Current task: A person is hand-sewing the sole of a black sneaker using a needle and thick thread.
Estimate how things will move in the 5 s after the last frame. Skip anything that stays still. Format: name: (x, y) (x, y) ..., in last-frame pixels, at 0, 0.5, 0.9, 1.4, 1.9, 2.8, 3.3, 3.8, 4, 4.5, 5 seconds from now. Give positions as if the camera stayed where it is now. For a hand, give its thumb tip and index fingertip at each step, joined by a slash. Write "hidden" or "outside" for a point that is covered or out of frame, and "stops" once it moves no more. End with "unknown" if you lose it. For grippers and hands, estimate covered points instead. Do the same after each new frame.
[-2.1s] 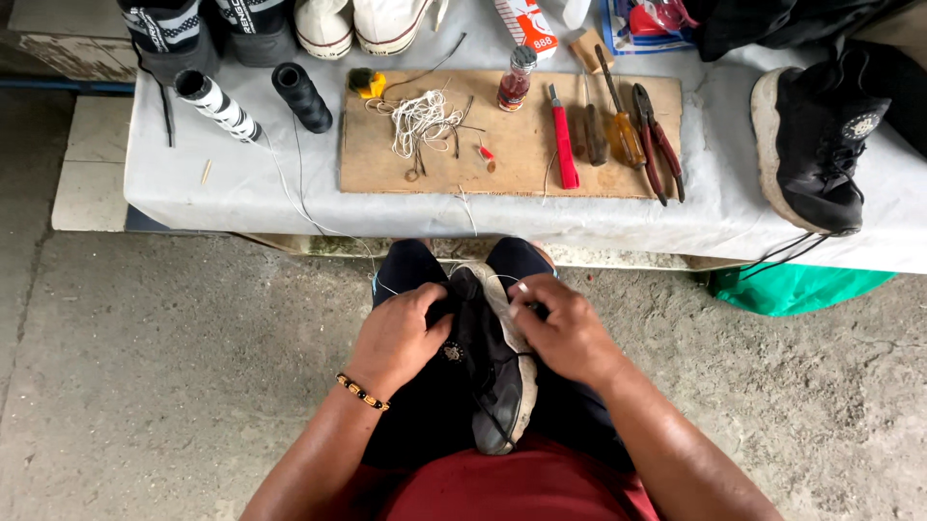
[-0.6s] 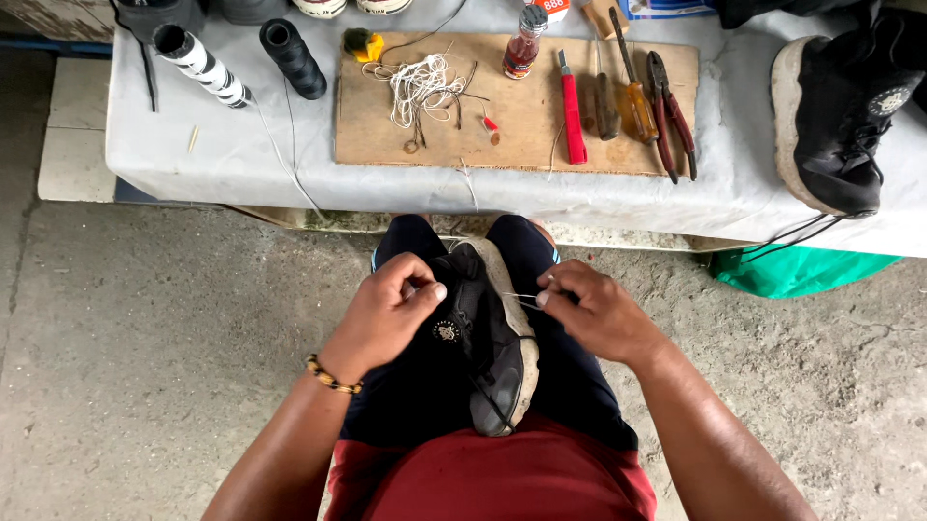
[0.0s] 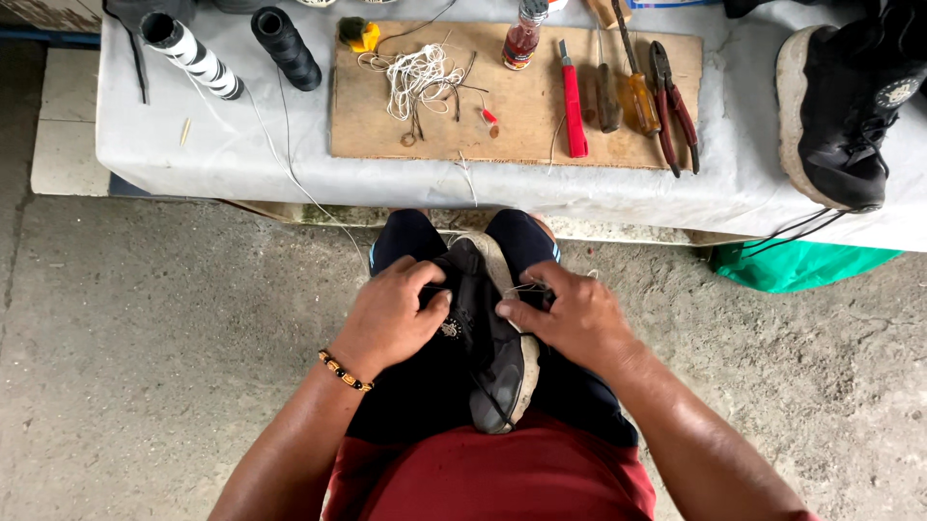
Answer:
sewing awl with dark red handle: (539, 298) (536, 299) (535, 301) (533, 298) (537, 298) (543, 327) (543, 337) (546, 334) (554, 323) (552, 317) (549, 317)
thick white sewing thread: (521, 289) (414, 286) (517, 295) (516, 291) (439, 288) (387, 263) stops
left hand: (448, 297)/(440, 287) (404, 277)/(391, 305) (446, 293)/(445, 291) (444, 291)/(418, 304) (424, 281)/(407, 298) (479, 292)/(455, 297) (472, 305)/(472, 292) (489, 347)/(491, 319) (476, 341)/(481, 309) (484, 329)/(488, 310) (485, 325)/(486, 313)
right hand: (503, 310)/(528, 280) (502, 303)/(527, 293) (498, 307)/(528, 302) (497, 313)/(527, 307) (505, 312)/(526, 303) (510, 337)/(516, 288) (506, 357)/(507, 308) (530, 342)/(529, 311) (538, 321)/(527, 290) (539, 311)/(520, 291) (545, 309)/(522, 298)

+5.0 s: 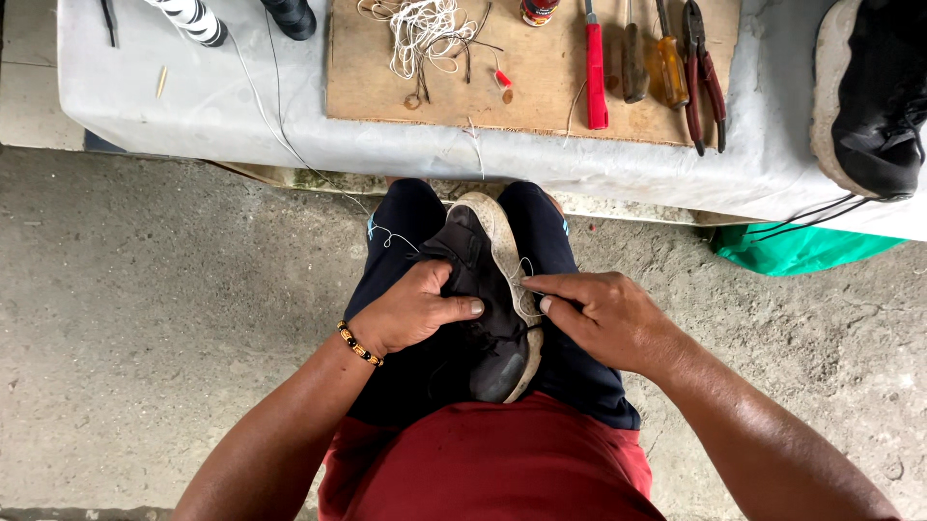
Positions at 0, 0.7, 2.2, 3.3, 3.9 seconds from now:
sewing awl with dark red handle: (558, 301) (540, 279) (555, 273) (548, 276) (534, 279)
thick white sewing thread: (391, 236) (391, 236) (373, 215) (439, 237) (378, 244)
left hand: (489, 307)/(489, 293) (492, 305)/(497, 292) (443, 245)/(441, 227) (411, 254)/(427, 245) (460, 271)/(474, 271)
right hand: (553, 293)/(529, 280) (539, 283)/(529, 285) (540, 285)/(533, 234) (535, 286)/(533, 257) (527, 280)/(530, 270)

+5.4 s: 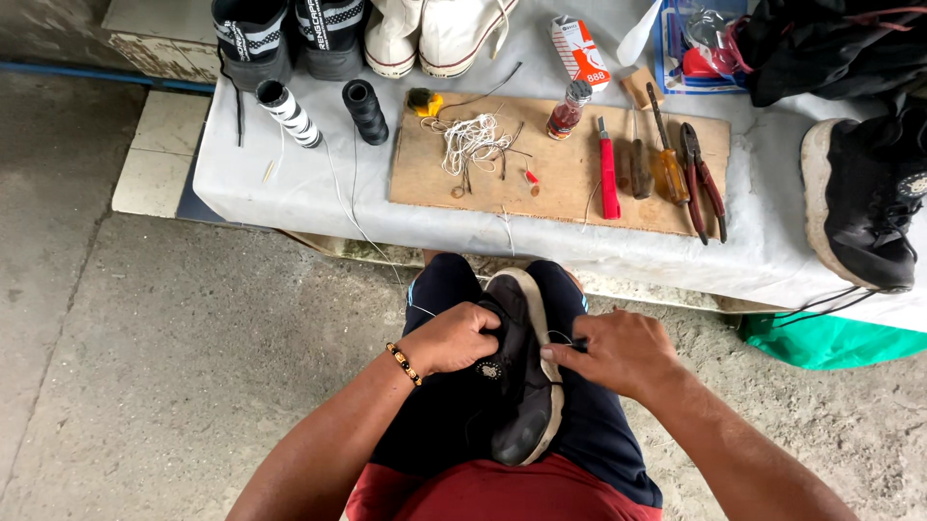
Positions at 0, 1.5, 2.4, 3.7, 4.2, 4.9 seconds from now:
sewing awl with dark red handle: (577, 344) (589, 339) (639, 316) (615, 342) (573, 343) (567, 335)
thick white sewing thread: (419, 307) (550, 337) (572, 340) (563, 333) (553, 324) (550, 323)
left hand: (492, 343)/(499, 346) (505, 342)/(506, 338) (507, 339)/(494, 340) (517, 348)/(494, 341) stops
right hand: (545, 349)/(583, 351) (565, 342)/(567, 321) (627, 313)/(620, 317) (591, 350)/(577, 327) (568, 346)/(564, 322) (549, 333)/(558, 330)

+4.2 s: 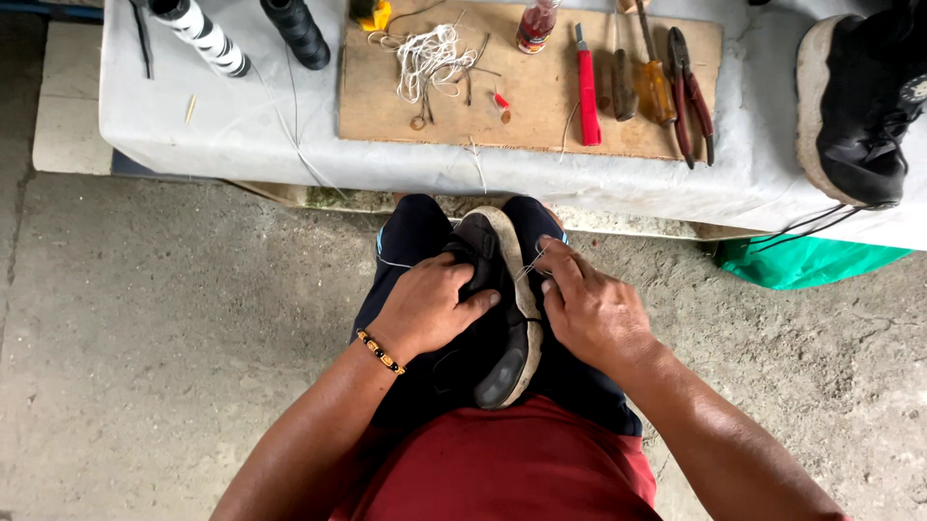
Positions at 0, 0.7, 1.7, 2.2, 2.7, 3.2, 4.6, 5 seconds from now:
black sneaker with white sole: (500, 307) (499, 307) (497, 309) (496, 310) (500, 313) (506, 352) (489, 310) (487, 309)
sewing awl with dark red handle: (552, 284) (545, 276) (554, 280) (558, 285) (657, 288) (627, 268) (540, 288) (538, 287)
thick white sewing thread: (530, 265) (528, 264) (529, 271) (526, 283) (563, 292) (569, 253) (518, 283) (422, 251)
left hand: (496, 297)/(468, 295) (495, 298)/(468, 297) (493, 299)/(467, 297) (490, 301)/(465, 300) (496, 277)/(472, 256) (576, 267)/(589, 255) (443, 274)/(443, 276) (382, 244)/(374, 250)
right hand: (546, 287)/(541, 263) (526, 274)/(536, 270) (536, 285)/(538, 271) (539, 290)/(537, 297) (627, 301)/(610, 298) (597, 273)/(579, 237) (512, 290)/(519, 259) (511, 290)/(517, 260)

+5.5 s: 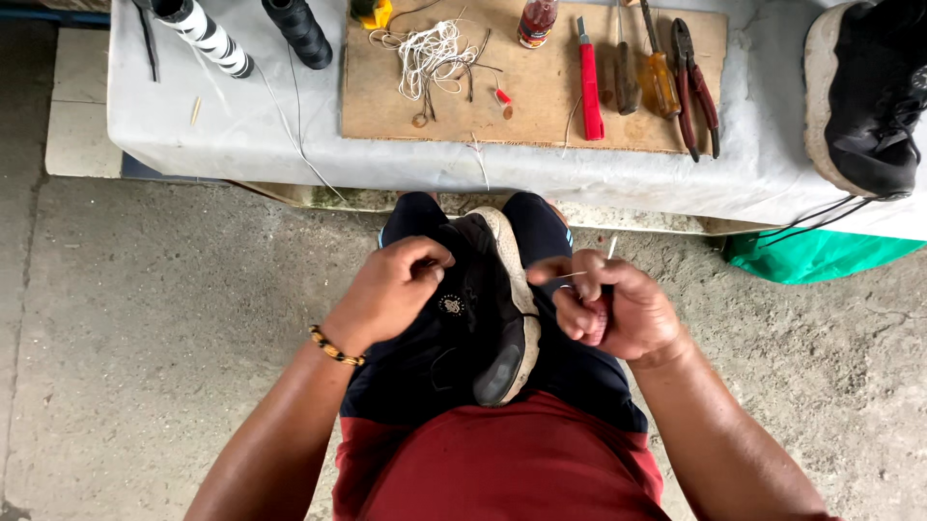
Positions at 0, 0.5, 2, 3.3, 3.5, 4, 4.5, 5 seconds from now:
sewing awl with dark red handle: (604, 284) (543, 289) (577, 307) (540, 300) hidden hidden hidden (536, 284)
thick white sewing thread: (563, 276) (523, 281) (395, 279) (395, 279) (395, 279) (395, 279) (395, 279) (406, 273)
left hand: (442, 271)/(450, 260) (449, 281)/(444, 273) (498, 306)/(487, 295) (503, 311)/(500, 299) (501, 313)/(498, 306) (499, 305)/(499, 304) (499, 294)/(493, 289) (430, 276)/(425, 262)
right hand: (597, 269)/(593, 297) (501, 296)/(540, 291) (578, 309)/(554, 285) (543, 301)/(531, 297) (541, 295)/(523, 298) (527, 293)/(507, 271) (531, 299)/(521, 285) (529, 290)/(524, 279)

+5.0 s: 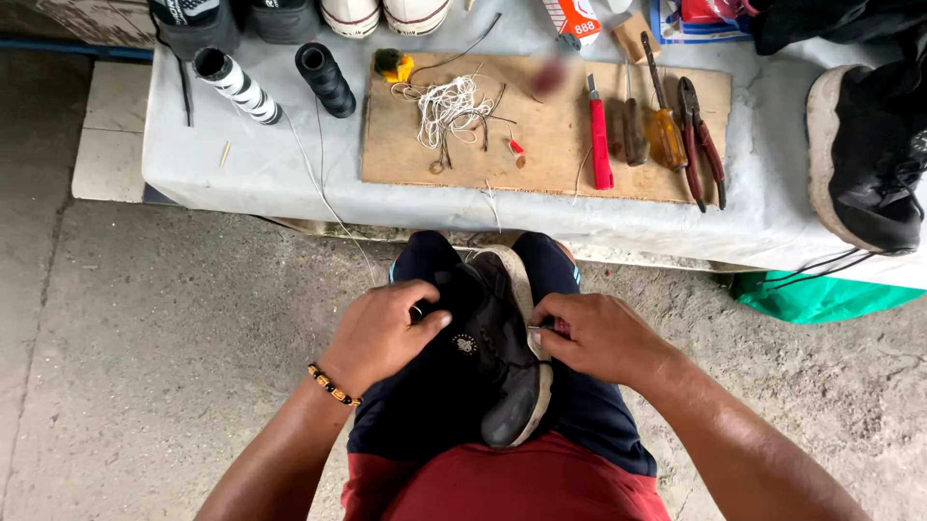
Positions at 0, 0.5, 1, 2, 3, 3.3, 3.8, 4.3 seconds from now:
sewing awl with dark red handle: (546, 326) (553, 328) hidden hidden hidden (562, 327) (567, 347) (563, 323)
thick white sewing thread: (417, 308) (440, 301) (405, 287) (396, 277) (402, 279) (404, 282) (557, 310) (400, 294)
left hand: (443, 316)/(438, 301) (428, 299)/(442, 302) (476, 313)/(492, 313) (474, 304)/(482, 303) (472, 321)/(485, 322) (477, 326)/(488, 322) (488, 318)/(490, 306) (489, 324)/(487, 314)
right hand: (540, 332)/(535, 320) (540, 331)/(537, 319) (540, 329)/(541, 322) (537, 327)/(540, 324) (539, 343)/(541, 326) (532, 328)/(567, 322) (561, 359)/(560, 365) (541, 327)/(539, 319)

